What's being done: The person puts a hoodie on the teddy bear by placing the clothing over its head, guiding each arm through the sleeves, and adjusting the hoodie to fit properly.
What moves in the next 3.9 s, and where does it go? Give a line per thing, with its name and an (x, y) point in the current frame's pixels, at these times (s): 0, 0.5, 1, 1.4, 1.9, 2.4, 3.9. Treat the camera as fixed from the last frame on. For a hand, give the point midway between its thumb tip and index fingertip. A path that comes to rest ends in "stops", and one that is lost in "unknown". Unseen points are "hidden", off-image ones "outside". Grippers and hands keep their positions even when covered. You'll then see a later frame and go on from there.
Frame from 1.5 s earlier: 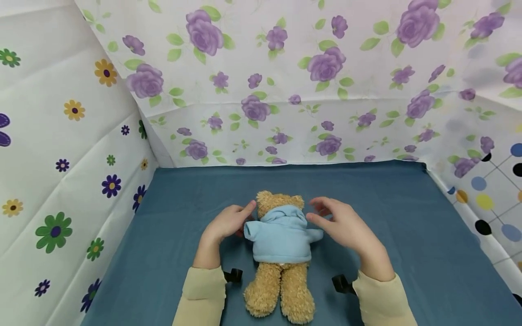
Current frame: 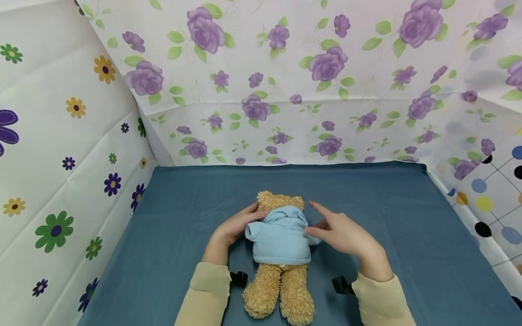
tan teddy bear: (281, 252) (284, 251) (274, 246) (285, 239) (309, 236) (302, 236) (275, 233)
light blue toy hoodie: (281, 236) (284, 237) (274, 230) (284, 220) (307, 222) (300, 221) (275, 219)
left hand: (261, 206) (263, 205) (252, 198) (254, 192) (273, 198) (272, 195) (253, 187)
right hand: (302, 214) (305, 212) (304, 212) (306, 212) (322, 199) (313, 202) (294, 208)

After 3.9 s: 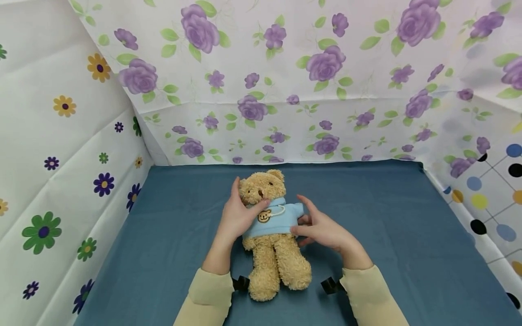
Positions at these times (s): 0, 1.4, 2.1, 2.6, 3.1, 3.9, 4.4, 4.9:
left hand: (250, 186) (275, 210) (277, 212) (277, 216) (275, 210) stops
right hand: (291, 207) (284, 219) (288, 222) (290, 218) (300, 208) (293, 213) (290, 213) (288, 214)

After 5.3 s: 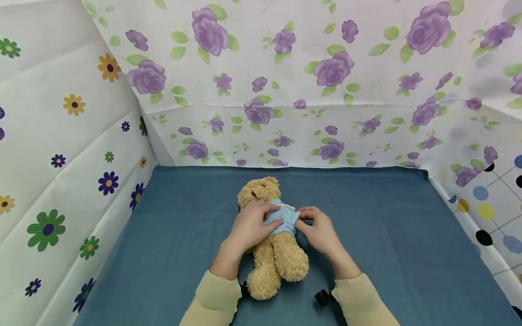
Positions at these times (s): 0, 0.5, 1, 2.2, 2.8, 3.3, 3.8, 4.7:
left hand: (279, 214) (278, 214) (279, 215) (281, 217) (282, 223) stops
right hand: (291, 218) (292, 218) (293, 219) (301, 220) (306, 220) (303, 218) (297, 221) (298, 214)

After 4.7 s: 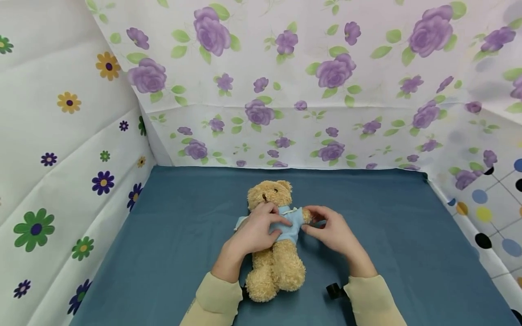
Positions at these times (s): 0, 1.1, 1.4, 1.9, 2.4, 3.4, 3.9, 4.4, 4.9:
light blue toy hoodie: (285, 224) (287, 225) (288, 226) (288, 226) (287, 226) (275, 223) stops
left hand: (282, 227) (287, 235) (287, 237) (286, 237) (287, 236) (249, 229) (255, 229) (257, 227) (252, 228)
right hand: (298, 216) (305, 216) (307, 216) (302, 223) (310, 210) (280, 223) stops

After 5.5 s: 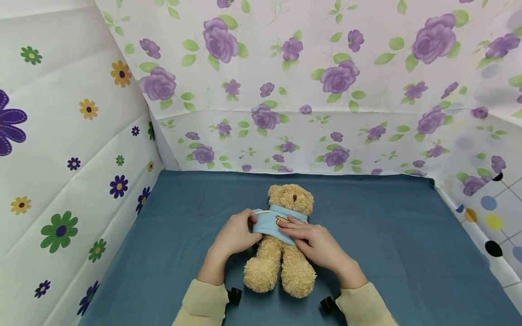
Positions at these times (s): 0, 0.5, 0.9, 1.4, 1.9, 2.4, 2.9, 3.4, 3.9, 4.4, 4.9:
left hand: (256, 227) (254, 228) (250, 229) (248, 225) (250, 224) (251, 224) (248, 225) (241, 215) (247, 213) (251, 221) (251, 223)

